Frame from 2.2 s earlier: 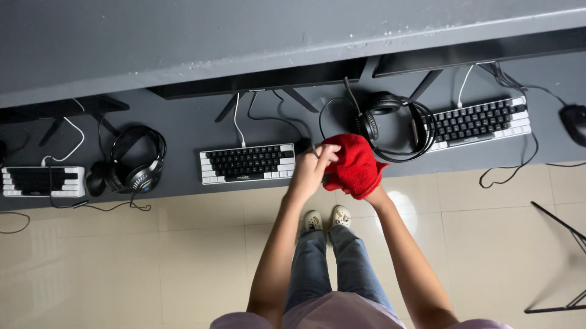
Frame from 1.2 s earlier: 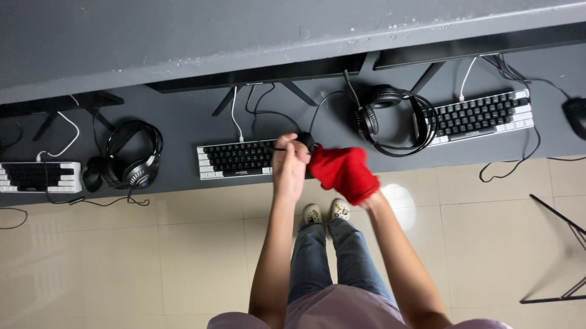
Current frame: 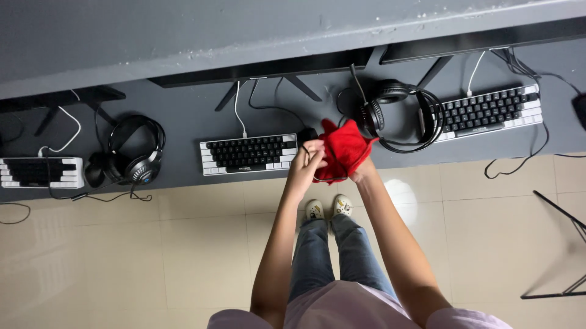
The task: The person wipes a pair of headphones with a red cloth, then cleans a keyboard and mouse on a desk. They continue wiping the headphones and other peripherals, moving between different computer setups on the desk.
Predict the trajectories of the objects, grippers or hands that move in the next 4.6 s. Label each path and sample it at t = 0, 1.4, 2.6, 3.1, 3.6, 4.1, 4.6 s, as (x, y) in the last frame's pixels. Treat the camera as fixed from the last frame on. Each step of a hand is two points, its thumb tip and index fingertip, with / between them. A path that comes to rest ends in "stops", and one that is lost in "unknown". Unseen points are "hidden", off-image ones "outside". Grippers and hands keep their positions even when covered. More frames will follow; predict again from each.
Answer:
red cleaning cloth: (344, 151) (335, 132) (380, 187) (391, 204) (411, 194) (426, 233) (480, 211)
black over-ear headset: (401, 116) (401, 116) (403, 129) (440, 114) (420, 114) (384, 102) (411, 127)
left hand: (320, 152)/(322, 145) (297, 152)/(306, 150) (383, 151)/(395, 141) (421, 157)/(423, 132) (430, 127)/(435, 108) (379, 96)/(393, 92) (407, 169)/(420, 146)
right hand: (338, 139)/(335, 135) (354, 105)/(346, 99) (400, 175)/(383, 163) (397, 195)/(382, 184) (427, 180)/(413, 163) (432, 228)/(427, 207) (441, 194)/(466, 178)

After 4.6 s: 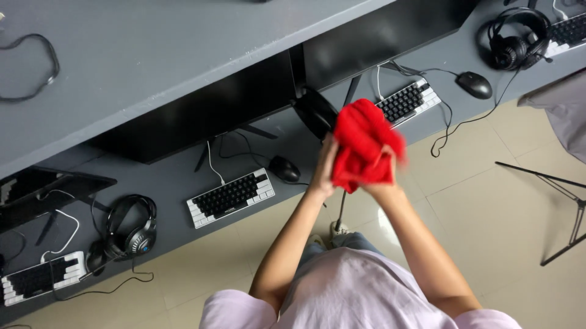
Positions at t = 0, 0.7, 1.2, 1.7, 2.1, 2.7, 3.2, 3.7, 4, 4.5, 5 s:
red cleaning cloth: (364, 144) (359, 157) (376, 143) (373, 155) (381, 142) (349, 161) (353, 162) (350, 184) (342, 181) (332, 173) (336, 173)
black over-ear headset: (325, 119) (330, 124) (345, 167) (343, 147) (324, 139) (297, 133) (307, 148) (337, 160) (353, 157) (344, 138) (339, 133)
left hand: (332, 147)/(338, 131) (334, 149)/(340, 158) (349, 178)/(339, 172) (313, 146)/(325, 145) (355, 162)/(347, 140) (297, 133)/(317, 125) (319, 148)/(322, 142) (340, 165)/(326, 155) (345, 169)/(326, 147) (309, 146)/(304, 133) (306, 146)/(307, 132)
right hand: (340, 145)/(342, 125) (338, 170)/(340, 141) (362, 116)/(352, 114) (380, 135)/(360, 141) (368, 129)/(368, 117) (322, 177)/(322, 151) (335, 150)/(337, 143) (329, 167)/(317, 171) (320, 164)/(314, 164) (321, 185)/(314, 172) (326, 198)/(322, 171)

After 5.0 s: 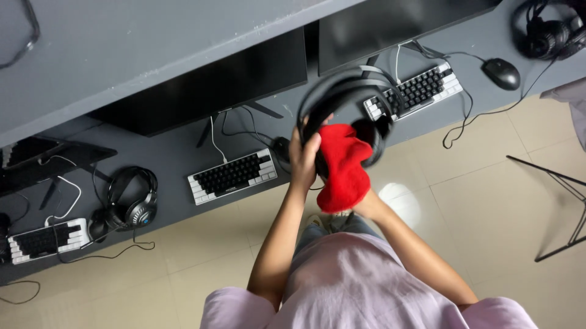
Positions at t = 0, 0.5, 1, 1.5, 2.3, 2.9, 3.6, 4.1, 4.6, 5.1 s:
red cleaning cloth: (344, 166) (352, 170) (376, 156) (389, 140) (349, 152) (347, 163) (349, 156) (353, 165) (360, 163) (388, 154)
black over-ear headset: (351, 121) (354, 118) (346, 134) (350, 127) (369, 119) (384, 134) (386, 150) (370, 121) (367, 123) (358, 136)
left hand: (316, 135)/(318, 120) (325, 130)/(329, 121) (336, 147)/(342, 132) (320, 137)/(344, 138) (326, 144)/(314, 124) (328, 147)/(326, 127) (336, 159)/(330, 134) (320, 136)/(314, 118) (339, 150)/(322, 129) (348, 163)/(333, 145)
right hand: (332, 191)/(330, 162) (329, 189)/(329, 162) (367, 147)/(366, 139) (399, 114)/(387, 116) (332, 160)/(327, 150) (333, 174)/(329, 169) (343, 153)/(334, 145) (351, 166)/(344, 160) (353, 164)/(344, 150) (362, 167)/(366, 147)

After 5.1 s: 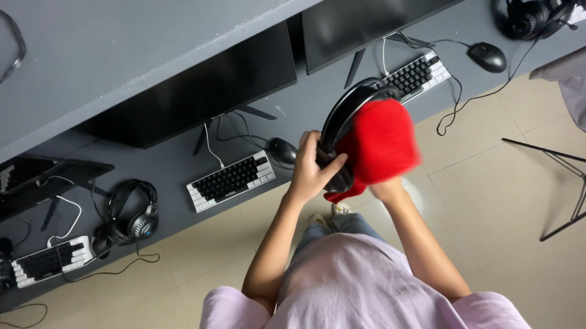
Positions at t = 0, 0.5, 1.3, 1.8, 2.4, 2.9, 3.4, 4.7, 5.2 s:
red cleaning cloth: (380, 143) (354, 137) (349, 136) (346, 141) (352, 133) (364, 136) (371, 133) (363, 148) (350, 161)
black over-ear headset: (349, 128) (344, 146) (337, 155) (334, 158) (340, 153) (350, 155) (354, 151) (315, 147) (300, 131)
left hand: (342, 156)/(325, 139) (345, 166)/(332, 144) (340, 165)/(333, 152) (344, 169)/(335, 138) (356, 165)/(345, 136) (364, 161)/(358, 149) (381, 158)/(369, 138) (286, 113)/(301, 117) (297, 98)/(297, 101)
right hand: (356, 159)/(358, 139) (342, 155)/(340, 140) (349, 142)/(349, 137) (339, 163)/(335, 139) (344, 155)/(341, 125) (360, 125)/(358, 129) (371, 146)/(365, 125) (372, 131)/(355, 130) (359, 142)/(344, 148)

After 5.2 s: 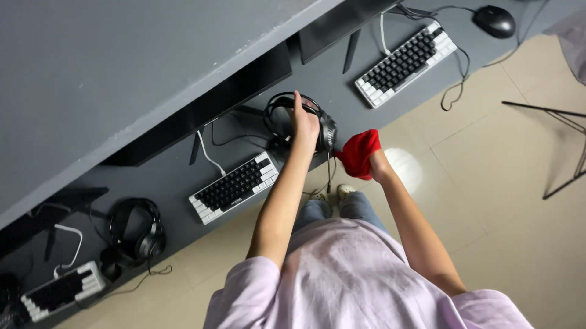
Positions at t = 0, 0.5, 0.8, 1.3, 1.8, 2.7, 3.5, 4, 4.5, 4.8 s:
red cleaning cloth: (360, 154) (361, 143) (392, 125) (455, 68) (441, 80) (414, 66) (438, 57) (440, 52) (447, 53) (429, 73)
black over-ear headset: (300, 123) (309, 106) (305, 107) (304, 112) stops
black and white keyboard: (406, 64) (406, 64) (406, 64) (406, 64) (406, 64) (437, 44) (447, 48) (442, 57) (428, 68) (413, 74)
left hand: (296, 92)/(296, 95) (345, 113)/(320, 89) (340, 110)/(324, 94) (456, 70)/(452, 62) (438, 73)/(440, 63) (417, 88)/(392, 59) (445, 88)/(411, 48) (435, 96)/(404, 59) (421, 107)/(391, 74) (403, 114)/(376, 84)
right hand: (369, 134)/(353, 140) (378, 122)/(360, 123) (416, 108)/(391, 106) (456, 69)/(435, 67) (457, 64)/(432, 68) (408, 97)/(398, 90) (429, 73)/(415, 56) (427, 51)/(423, 34) (428, 68)/(430, 44) (421, 98)/(419, 83)

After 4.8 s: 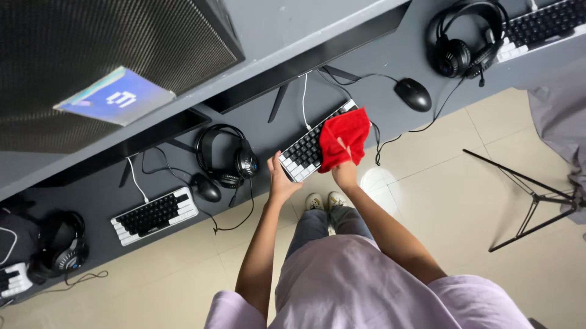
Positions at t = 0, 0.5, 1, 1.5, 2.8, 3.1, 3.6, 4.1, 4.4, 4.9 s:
red cleaning cloth: (344, 139) (365, 165) (402, 142) (385, 143) (328, 142) (332, 145) (333, 145) (327, 156) (335, 147) (381, 141)
black and white keyboard: (320, 143) (320, 137) (315, 137) (342, 137) (297, 165) (298, 166) (291, 158) (304, 162) (313, 155) (339, 137)
left hand: (302, 181)/(278, 150) (293, 174)/(273, 142) (355, 141)/(343, 101) (380, 149)/(362, 101) (311, 183)/(263, 155) (306, 186)/(255, 155) (305, 173)/(259, 143) (333, 179)/(283, 141) (342, 172)/(288, 136) (353, 154)/(324, 107)
right hand: (335, 161)/(334, 147) (381, 157)/(366, 145) (424, 136)/(399, 124) (377, 141)/(369, 119) (314, 140)/(313, 125) (322, 134)/(321, 130) (327, 155)/(327, 141) (323, 168)/(319, 154) (335, 155)/(328, 147) (405, 130)/(382, 114)

